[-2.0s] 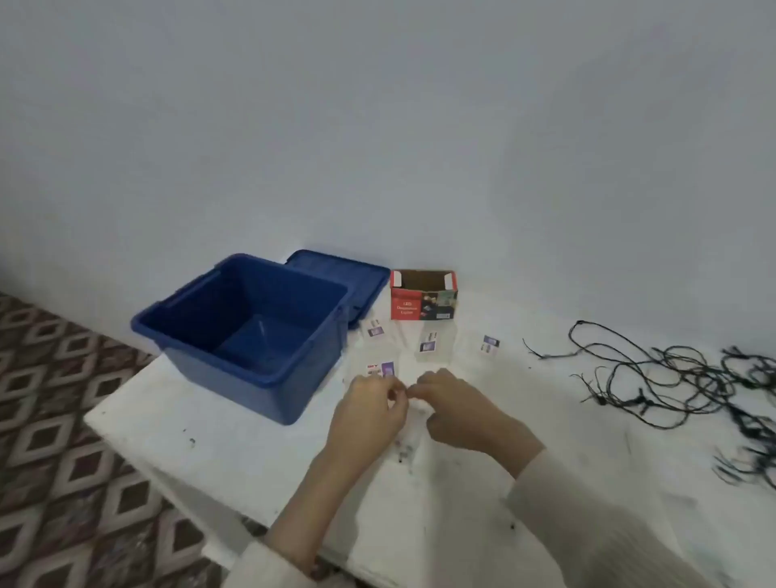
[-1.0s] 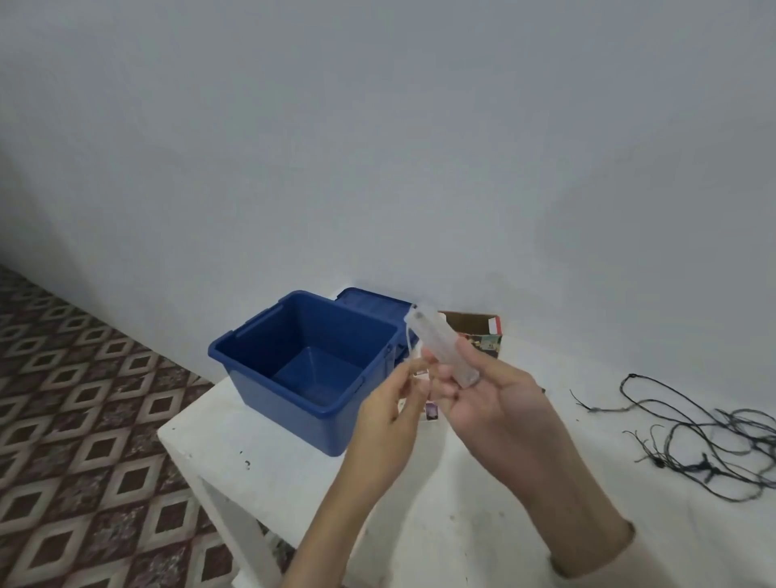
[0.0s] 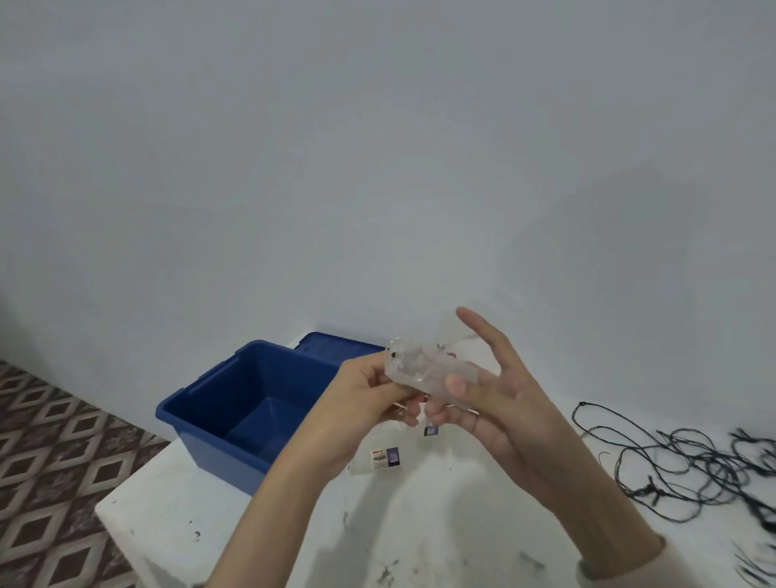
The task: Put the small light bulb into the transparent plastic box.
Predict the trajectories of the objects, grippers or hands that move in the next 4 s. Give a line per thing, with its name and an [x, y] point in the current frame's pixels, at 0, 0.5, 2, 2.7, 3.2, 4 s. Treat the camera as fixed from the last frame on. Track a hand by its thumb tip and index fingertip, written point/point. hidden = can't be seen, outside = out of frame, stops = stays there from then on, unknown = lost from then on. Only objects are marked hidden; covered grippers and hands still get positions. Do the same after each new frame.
clear battery pack with wire lights: [432, 371] [426, 361] [489, 313] [465, 387] [492, 325] [471, 383]
left hand: [424, 386]/[442, 389] [411, 374]/[431, 379] [453, 377]/[480, 360] [471, 348]/[483, 346] [470, 372]/[487, 365] [482, 344]/[490, 352]
right hand: [436, 386]/[450, 311] [436, 373]/[434, 329] [508, 314]/[499, 307] [486, 385]/[470, 366] [513, 327]/[509, 317] [480, 379]/[476, 364]

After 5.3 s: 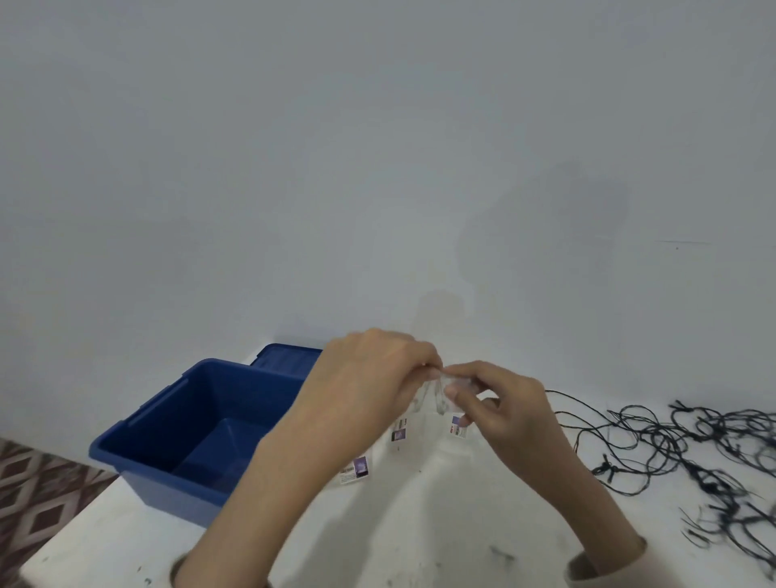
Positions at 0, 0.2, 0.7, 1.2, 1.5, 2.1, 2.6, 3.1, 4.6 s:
clear battery pack with wire lights: [444, 393] [430, 414] [453, 361] [454, 401] [434, 420] [427, 397] [426, 411] [424, 437] [470, 407]
transparent plastic box with purple label: [352, 469] [352, 469] [352, 469] [352, 469] [352, 469] [352, 469] [352, 469] [352, 469] [438, 439]
left hand: [440, 347]/[444, 352] [435, 353]/[444, 357] [444, 405]/[462, 390] [439, 400]/[438, 403] [440, 376]/[442, 382] [410, 402]/[430, 399] [430, 417]/[443, 404] [425, 431]/[440, 421] [457, 461]/[435, 402]
right hand: [449, 388]/[441, 378] [448, 404]/[437, 395] [478, 357]/[469, 351] [453, 390]/[446, 383] [450, 408]/[439, 400] [442, 404]/[423, 402] [444, 400]/[447, 421] [440, 428]/[418, 450] [501, 403]/[471, 400]

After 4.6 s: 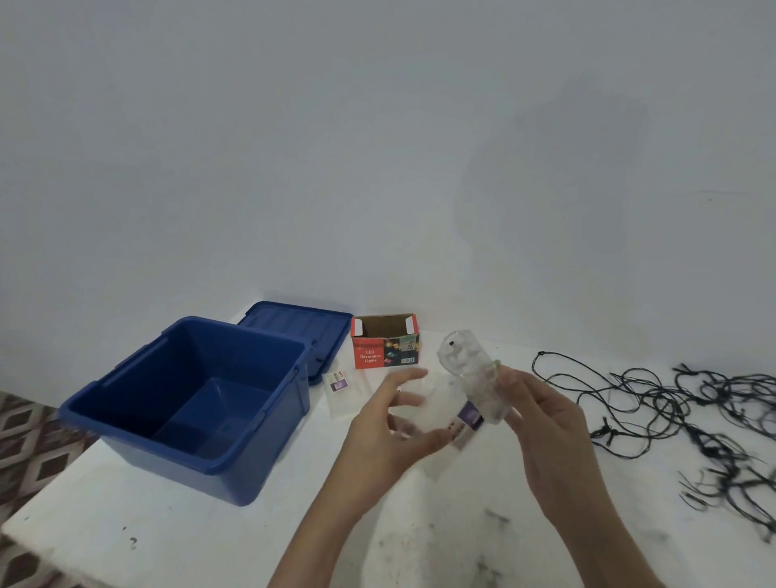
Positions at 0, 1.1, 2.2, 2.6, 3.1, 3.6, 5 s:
clear battery pack with wire lights: [473, 375] [484, 390] [439, 403] [439, 398] [443, 392] [448, 392] [463, 395]
transparent plastic box with purple label: [439, 418] [453, 400] [443, 419] [445, 418] [452, 416] [460, 417] [471, 419]
left hand: [456, 430]/[432, 367] [463, 362]/[444, 337] [435, 361]/[458, 361] [437, 370]/[453, 355] [463, 371]/[444, 358] [467, 363]/[449, 354] [491, 377]/[459, 350]
right hand: [511, 371]/[474, 366] [502, 369]/[488, 378] [466, 461]/[436, 460] [481, 442]/[492, 378] [490, 431]/[477, 392] [496, 428]/[479, 382] [511, 409]/[499, 377]

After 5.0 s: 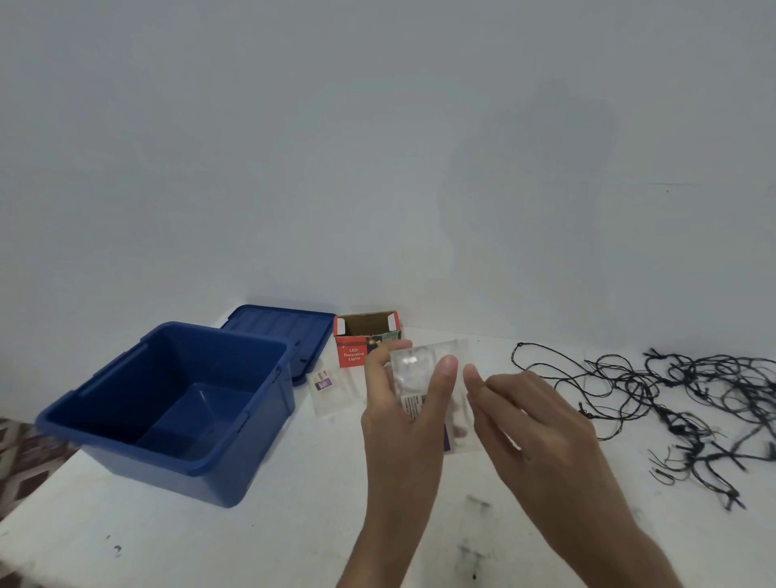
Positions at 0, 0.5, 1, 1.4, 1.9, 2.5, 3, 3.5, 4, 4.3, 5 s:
clear battery pack with wire lights: [422, 376] [411, 367] [417, 387] [429, 416] [411, 424] [333, 449] [323, 456] [313, 464] stops
transparent plastic box with purple label: [429, 398] [420, 384] [432, 398] [444, 415] [424, 423] [335, 444] [328, 444] [315, 460] stops
clear battery pack with wire lights: [473, 532] [473, 532] [473, 532] [473, 532] [473, 532] [473, 532] [473, 532] [429, 526] [445, 343] [490, 325] [488, 332]
left hand: [458, 363]/[429, 340] [437, 338]/[419, 325] [424, 364]/[411, 347] [452, 447]/[432, 356] [428, 446]/[415, 364] [350, 455]/[335, 406] [374, 455]/[358, 413] [409, 553]/[411, 518] [437, 410]/[473, 400] [468, 365]/[470, 364] [477, 334]/[489, 378]
right hand: [480, 393]/[469, 364] [464, 419]/[471, 331] [418, 465]/[441, 360] [473, 455]/[451, 383] [455, 456]/[450, 361] [404, 482]/[391, 415] [496, 517]/[428, 481] [437, 562]/[438, 519] [469, 383]/[443, 356] [515, 349]/[484, 319] [514, 374]/[487, 313]

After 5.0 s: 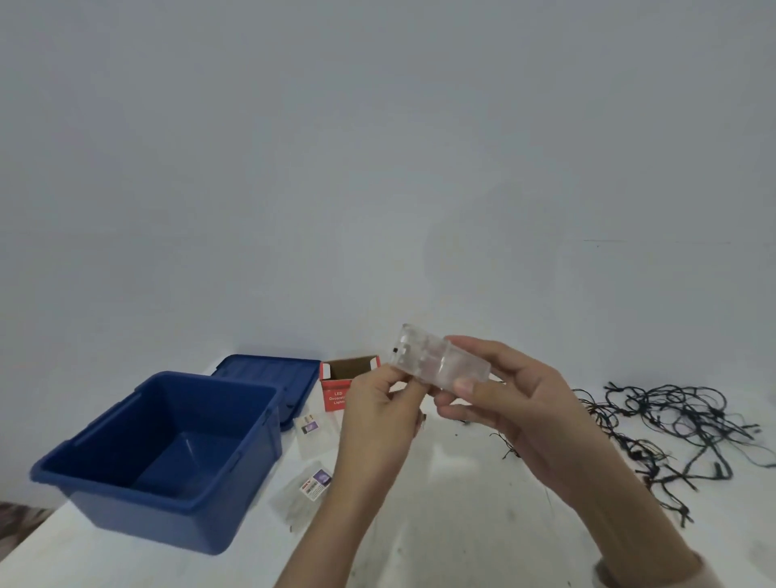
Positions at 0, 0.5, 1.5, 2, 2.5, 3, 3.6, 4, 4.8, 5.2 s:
clear battery pack with wire lights: [441, 361] [488, 333] [508, 347] [492, 397] [477, 378] [484, 376] [459, 413] [457, 401] [419, 437] [422, 439]
left hand: [434, 364]/[442, 396] [440, 411]/[458, 396] [443, 450]/[465, 439] [427, 387]/[434, 409] [425, 413]/[443, 420] [452, 440]/[451, 461] [431, 416]/[454, 426] [456, 421]/[465, 415] [384, 420]/[389, 422] [329, 429]/[303, 405]
right hand: [459, 390]/[439, 346] [487, 343]/[489, 310] [510, 357]/[527, 340] [496, 402]/[489, 400] [501, 412]/[486, 372] [481, 389]/[489, 369] [490, 442]/[461, 408] [471, 422]/[465, 399] [419, 443]/[414, 439] [421, 443]/[417, 439]

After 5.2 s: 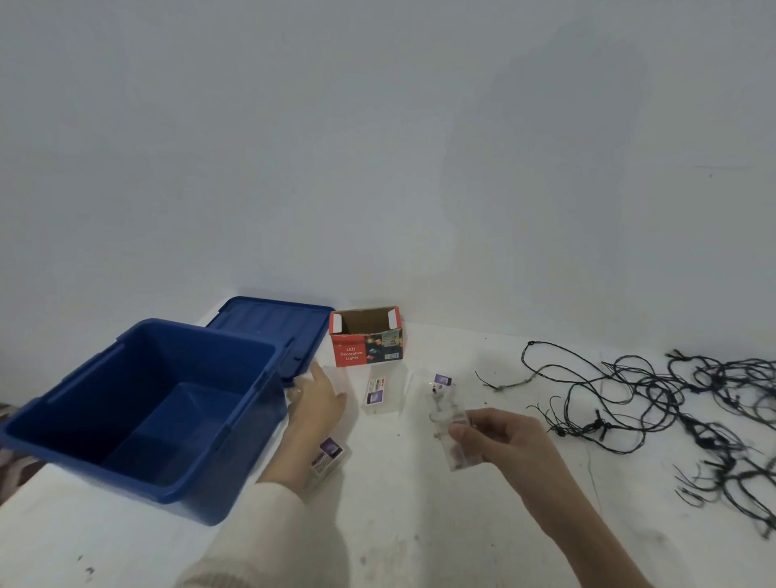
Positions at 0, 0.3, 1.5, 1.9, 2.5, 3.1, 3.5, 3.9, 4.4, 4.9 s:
clear battery pack with wire lights: [453, 428] [457, 422] [501, 367] [508, 367] [508, 380] [509, 385] [515, 390] [518, 394] [509, 392] [512, 414]
transparent plastic box with purple label: [303, 388] [310, 378] [493, 366] [517, 369] [527, 379] [528, 388] [536, 396] [537, 399] [526, 397] [524, 422]
left hand: [339, 391]/[310, 361] [342, 392]/[298, 348] [481, 328]/[475, 293] [508, 327]/[497, 288] [502, 331]/[508, 314] [507, 336]/[514, 315] [510, 338]/[512, 323] [515, 343]/[523, 327] [491, 337]/[488, 321] [509, 450]/[507, 356]
right hand: [451, 431]/[445, 425] [452, 424]/[449, 418] [511, 363]/[491, 355] [545, 362]/[521, 380] [565, 388]/[550, 352] [545, 399]/[555, 365] [566, 387]/[582, 355] [575, 399]/[559, 357] [510, 456]/[540, 340] [537, 457]/[539, 336]

